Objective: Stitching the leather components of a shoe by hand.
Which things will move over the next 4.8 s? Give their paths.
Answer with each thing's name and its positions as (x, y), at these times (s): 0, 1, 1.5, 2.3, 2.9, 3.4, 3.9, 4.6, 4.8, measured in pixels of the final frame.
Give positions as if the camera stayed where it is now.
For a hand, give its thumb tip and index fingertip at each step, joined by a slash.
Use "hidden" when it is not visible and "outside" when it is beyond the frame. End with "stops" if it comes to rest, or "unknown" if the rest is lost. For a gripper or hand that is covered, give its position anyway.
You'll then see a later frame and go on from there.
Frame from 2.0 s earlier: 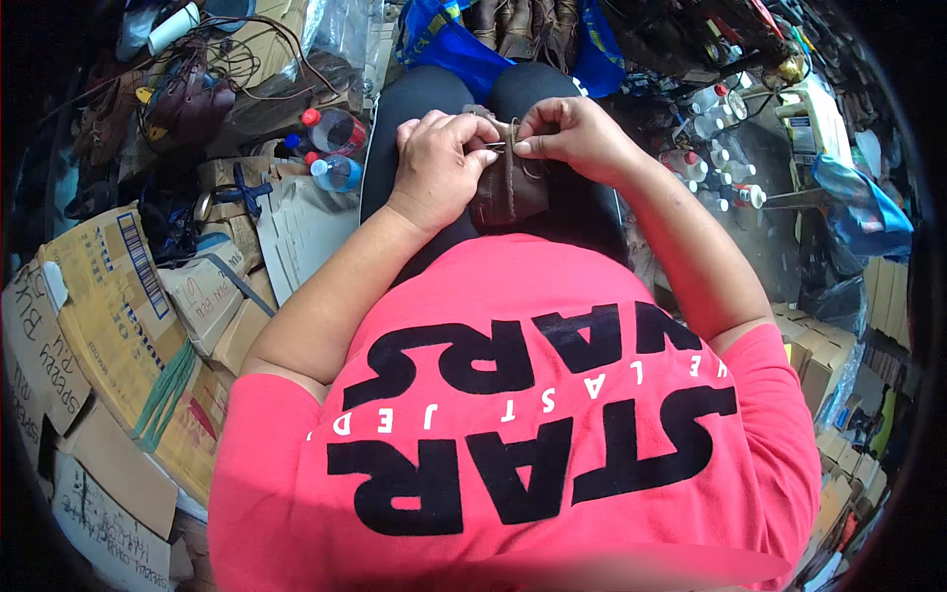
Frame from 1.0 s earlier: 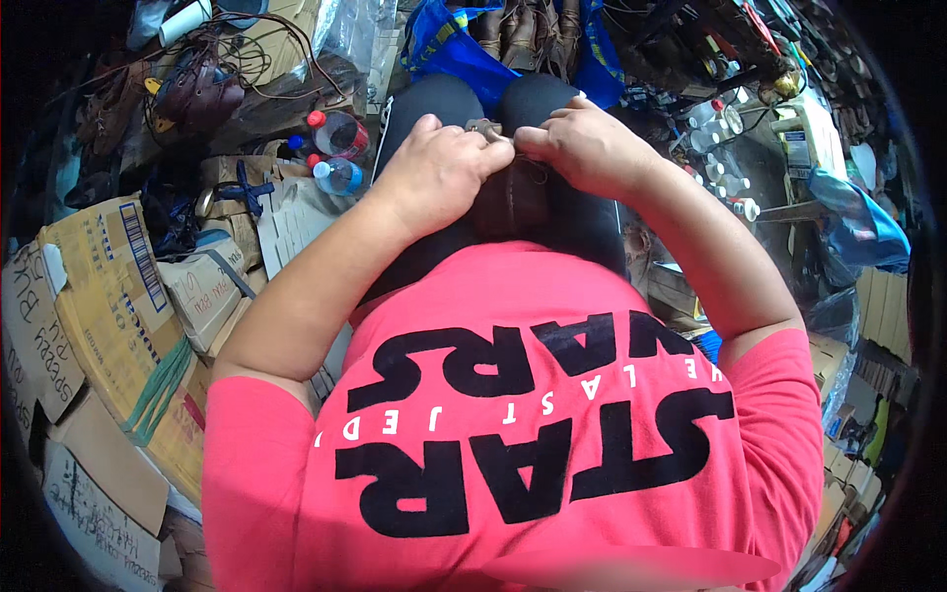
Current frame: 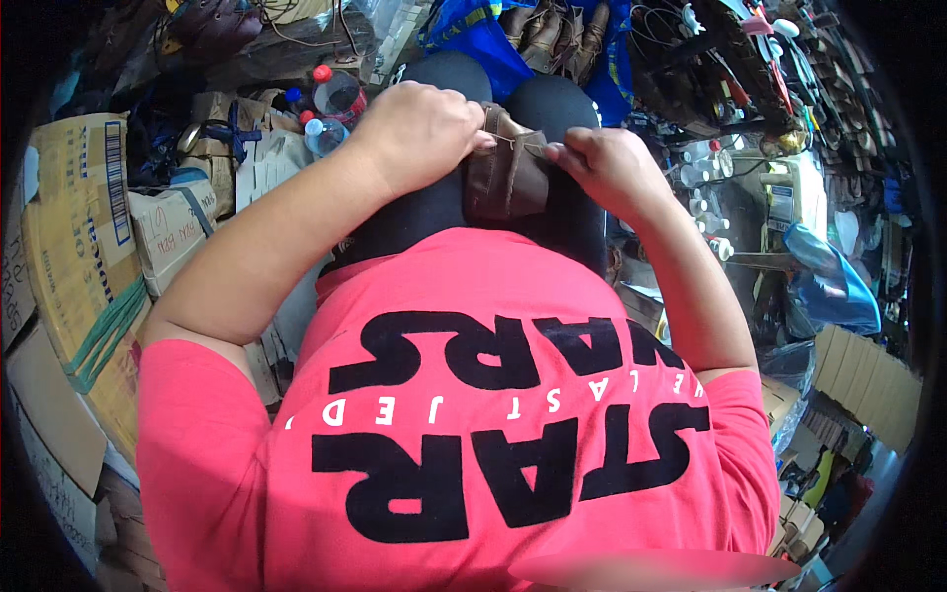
brown leather shoe upper: (507, 170) (507, 174) (493, 176) (500, 174) (508, 184) (520, 216) (510, 202) (497, 169) (495, 168)
brown stitching thread: (521, 144) (498, 160) (486, 169) (482, 179) (460, 140) (441, 107) hidden hidden hidden
metal sewing needle: hidden hidden hidden hidden hidden (397, 126) (437, 131) (492, 140) (492, 141)
left hand: (485, 149)/(454, 136) (511, 95)/(520, 76) (474, 129)/(489, 118) unknown
right hand: (545, 153)/(574, 160) (539, 96)/(533, 39) (518, 185)/(519, 174) (527, 195)/(530, 184) (541, 185)/(538, 159) (551, 182)/(555, 162) (523, 159)/(530, 140) (531, 189)/(532, 152) (530, 189)/(531, 153)

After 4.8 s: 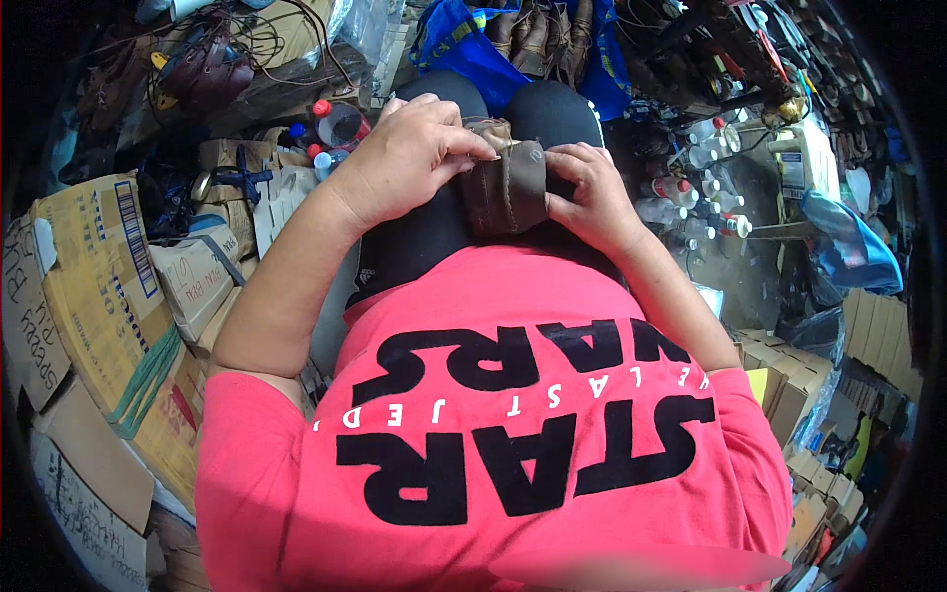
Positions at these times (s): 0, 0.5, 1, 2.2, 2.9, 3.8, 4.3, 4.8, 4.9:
brown stitching thread: hidden hidden hidden (506, 122) (522, 120) (455, 156) (436, 137) stops
metal sewing needle: (497, 157) (500, 158) (499, 155) (494, 155) hidden hidden (361, 122) (419, 137) (430, 140)
left hand: (464, 166)/(487, 154) (449, 169)/(489, 162) (456, 147)/(484, 149) (468, 134)/(490, 145) (490, 161)/(484, 113) (381, 162)/(380, 156) (337, 137)/(342, 127) (353, 71)/(361, 87) (380, 76)/(398, 82)
right hand: (542, 198)/(538, 162) (546, 200)/(540, 163) (548, 197)/(543, 162) (540, 201)/(534, 161) (564, 187)/(560, 176) (683, 215)/(678, 211) (638, 135)/(627, 140) (581, 186)/(606, 194) (589, 179)/(595, 187)

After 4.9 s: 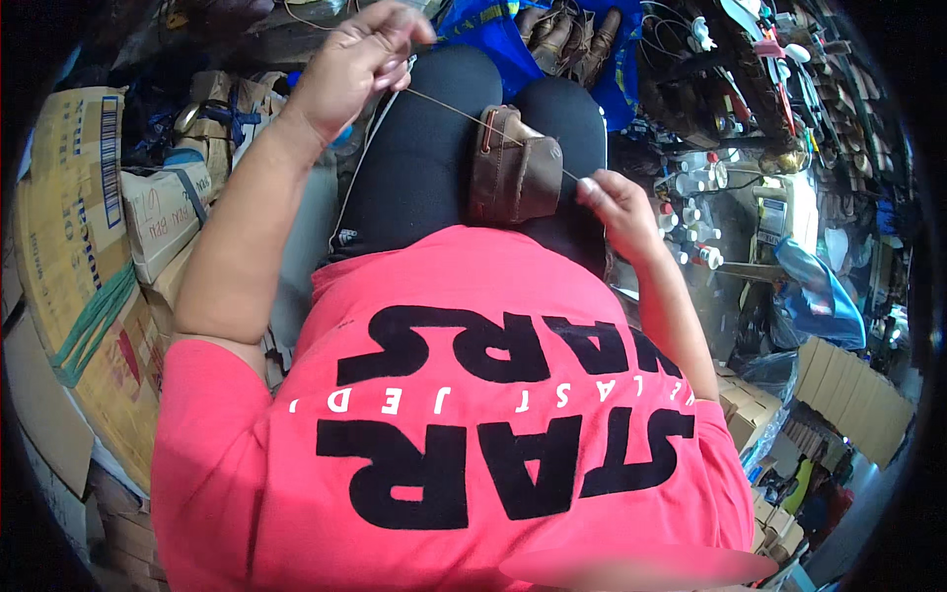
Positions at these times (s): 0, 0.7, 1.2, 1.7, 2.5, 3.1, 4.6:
brown stitching thread: (448, 107) (584, 153) (579, 151) hidden hidden (589, 155) (614, 169)
metal sewing needle: (448, 109) (507, 146) (516, 147) hidden hidden (661, 153) (693, 163)
left hand: (412, 31)/(429, 41) (477, 142)/(486, 134) (492, 139)/(492, 144) (481, 134)/(494, 138) (521, 210)/(536, 127) (518, 206)/(537, 129) (589, 162)/(581, 156)
right hand: (587, 182)/(590, 192) (570, 190)/(575, 181) (559, 197)/(564, 176) (543, 196)/(543, 164) (549, 191)/(546, 175) (686, 152)/(670, 148) (650, 187)/(641, 175)

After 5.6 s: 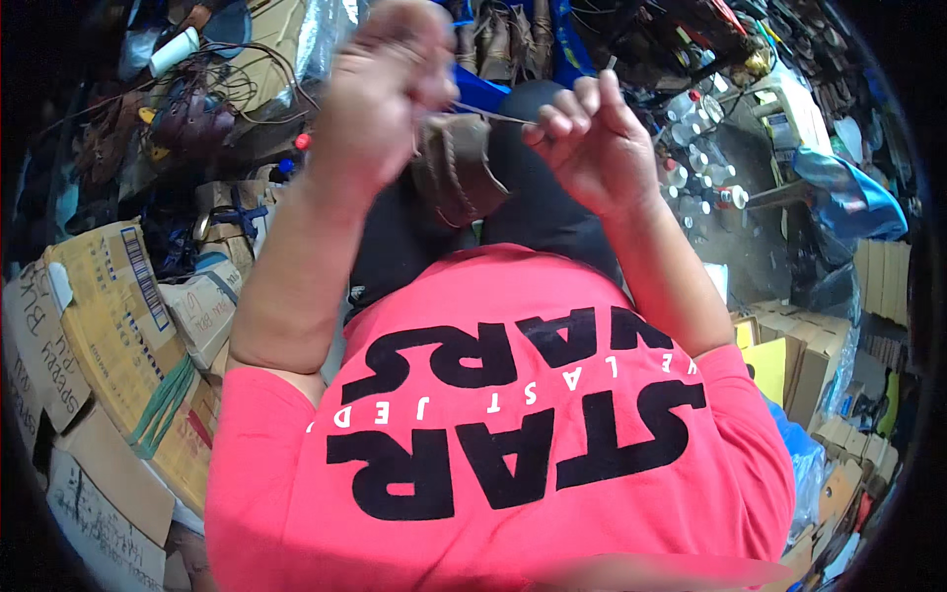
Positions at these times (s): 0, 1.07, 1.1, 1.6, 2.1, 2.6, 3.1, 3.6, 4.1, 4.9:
brown leather shoe upper: (459, 170) (468, 180) (468, 180) (468, 180) (468, 180) (433, 148) (437, 183) (470, 222) (452, 190) (452, 190)
red-handled scissors: hidden hidden hidden hidden hidden hidden hidden hidden (733, 17) (759, 6)
brown stitching thread: (496, 115) (517, 125) (524, 123) (535, 119) (512, 97) (497, 116) (470, 151) (538, 125) (443, 154) (441, 102)
metal sewing needle: (610, 65) (513, 75) (509, 76) hidden hidden hidden hidden hidden hidden hidden
left hand: (409, 19)/(429, 37) (453, 35)/(478, 44) (475, 62)/(495, 66) (510, 122)/(510, 116) (491, 41)/(506, 51) (284, 14)/(286, 16) (371, 65)/(390, 72) (538, 153)/(545, 145) (362, 112)/(382, 127) (440, 55)/(454, 63)
right hand: (616, 83)/(591, 111) (522, 74)/(513, 101) (538, 67)/(529, 97) (550, 112)/(565, 123) (526, 115)/(519, 106) (507, 90)/(517, 138) (484, 179)/(467, 189) (611, 75)/(568, 91) (731, 6)/(740, 15) (769, 24)/(763, 33)

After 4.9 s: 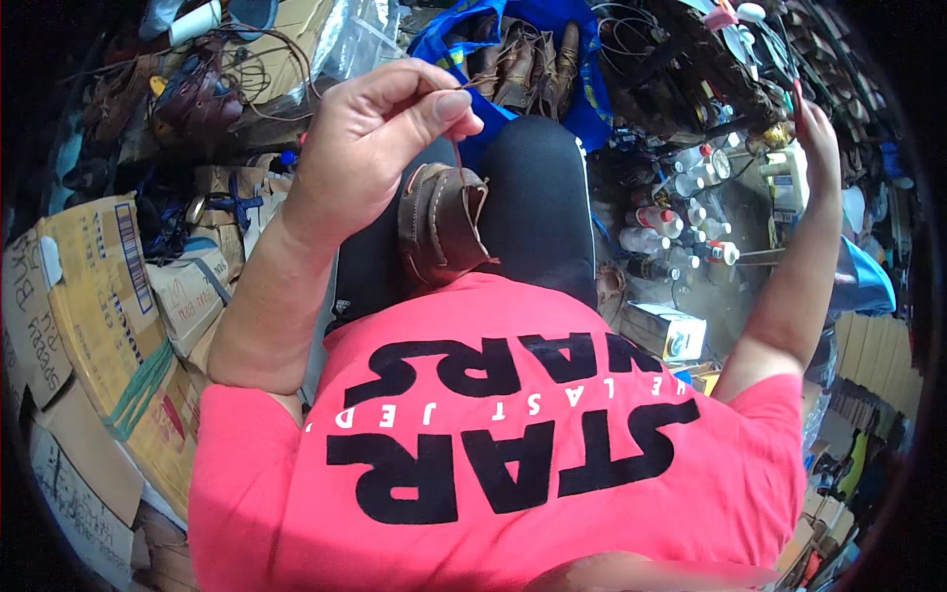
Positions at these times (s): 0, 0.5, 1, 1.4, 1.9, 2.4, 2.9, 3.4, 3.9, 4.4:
brown leather shoe upper: (445, 222) (445, 222) (445, 222) (445, 222) (445, 222) (445, 222) (445, 222) (535, 231) (558, 213) (553, 212)
red-handled scissors: (795, 83) (571, 226) (531, 212) (613, 121) (778, 107) (770, 86) (750, 64) (760, 76) stops
brown stitching thread: (456, 151) (471, 168) (518, 72) hidden hidden hidden hidden hidden hidden hidden
left hand: (464, 102)/(476, 110) (495, 111)/(493, 118) (518, 131)/(507, 136) (417, 72)/(402, 82) (288, 4)/(278, 4) (264, 25)/(260, 25) (279, 6)/outside (538, 242)/(537, 205) (550, 151)/(542, 99) (538, 104)/(530, 83)
right hand: (800, 101)/(791, 108) (609, 273)/(614, 197) (597, 257)/(589, 191) (656, 163)/(647, 143) (780, 128)/(771, 127) (772, 95)/(780, 112) (755, 63)/(762, 71) (619, 125)/(597, 131) (586, 200)/(565, 166) (552, 182)/(578, 165)

